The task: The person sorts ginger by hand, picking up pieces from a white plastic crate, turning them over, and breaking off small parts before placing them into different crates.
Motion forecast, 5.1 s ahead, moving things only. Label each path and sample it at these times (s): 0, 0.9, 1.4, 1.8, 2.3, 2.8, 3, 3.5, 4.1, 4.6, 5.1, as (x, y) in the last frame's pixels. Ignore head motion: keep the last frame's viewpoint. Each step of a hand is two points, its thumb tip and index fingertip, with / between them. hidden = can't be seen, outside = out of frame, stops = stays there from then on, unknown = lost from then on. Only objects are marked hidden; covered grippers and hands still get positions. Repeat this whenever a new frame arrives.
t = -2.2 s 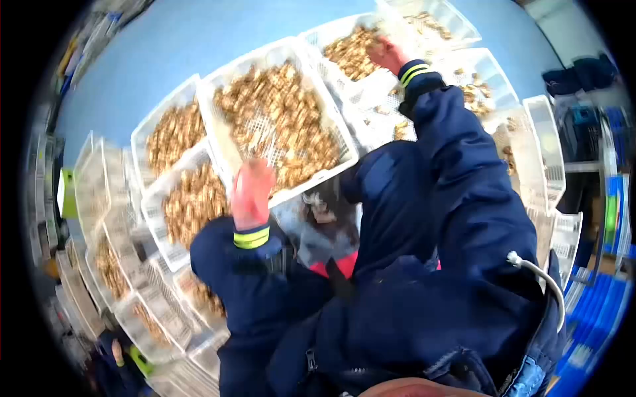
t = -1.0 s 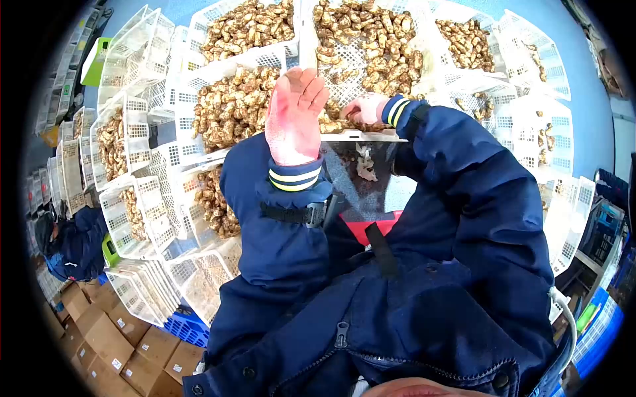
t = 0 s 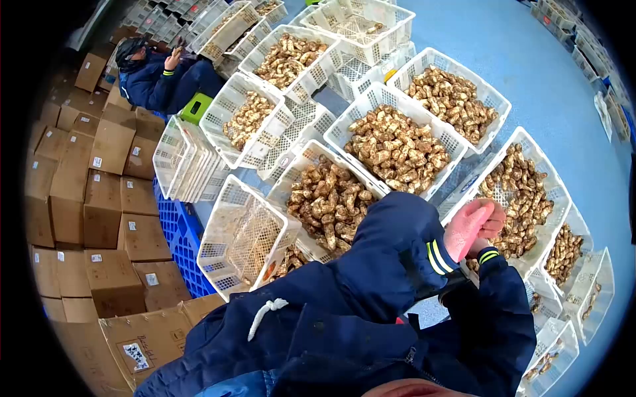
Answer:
stubby tan ginger piece: hidden (516, 252) (501, 251) (510, 256) (504, 251) (504, 252) (501, 245) (499, 254) (502, 246) (375, 179) hidden
left hand: (488, 203)/(498, 204) (513, 239)/(516, 242) (509, 238)/(511, 242) (507, 263)/(509, 260) (503, 242)/(503, 233) (503, 238)/(502, 229) (509, 243)/(510, 238) (507, 244)/(509, 237) (504, 231)/(506, 229) (369, 151)/(380, 155) (333, 107)/(355, 103)
right hand: (463, 230)/(464, 228) (516, 262)/(524, 255) (527, 262)/(529, 246) (531, 256)/(530, 239) (528, 253)/(524, 239) (502, 259)/(498, 261) (502, 256)/(500, 255) (499, 257)/(500, 259) (511, 250)/(508, 246) (501, 252)/(499, 250) (495, 253)/(496, 253)

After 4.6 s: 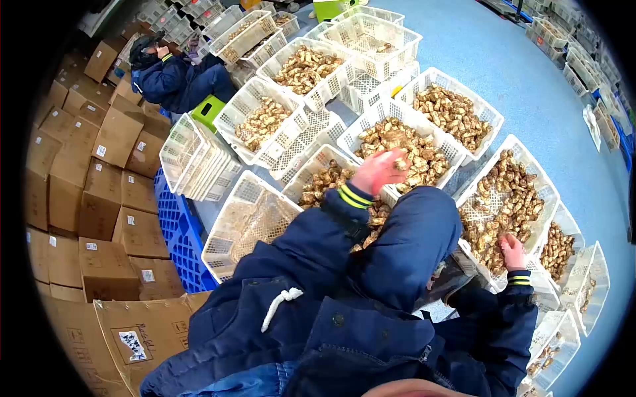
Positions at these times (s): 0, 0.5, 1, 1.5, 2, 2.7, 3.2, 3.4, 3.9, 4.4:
pale ginger piece with a brown knob: hidden hidden hidden hidden (514, 216) (514, 238) (507, 224) (509, 223) (508, 208) (509, 218)
left hand: (397, 139)/(404, 143) (370, 102)/(384, 103) (481, 172)/(504, 179) (474, 169)/(493, 173) (500, 208)/(504, 203) (511, 233)/(514, 241) (507, 213)/(515, 217) (510, 215)/(516, 221) (507, 217)/(509, 214) (509, 212)/(515, 219)
right hand: (501, 237)/(499, 236) (496, 236)/(497, 238) (493, 217)/(493, 216) (465, 227)/(470, 221) (530, 209)/(521, 206) (537, 234)/(525, 213) (516, 238)/(509, 240) (508, 237)/(502, 239) (519, 235)/(517, 228) (511, 233)/(508, 238)

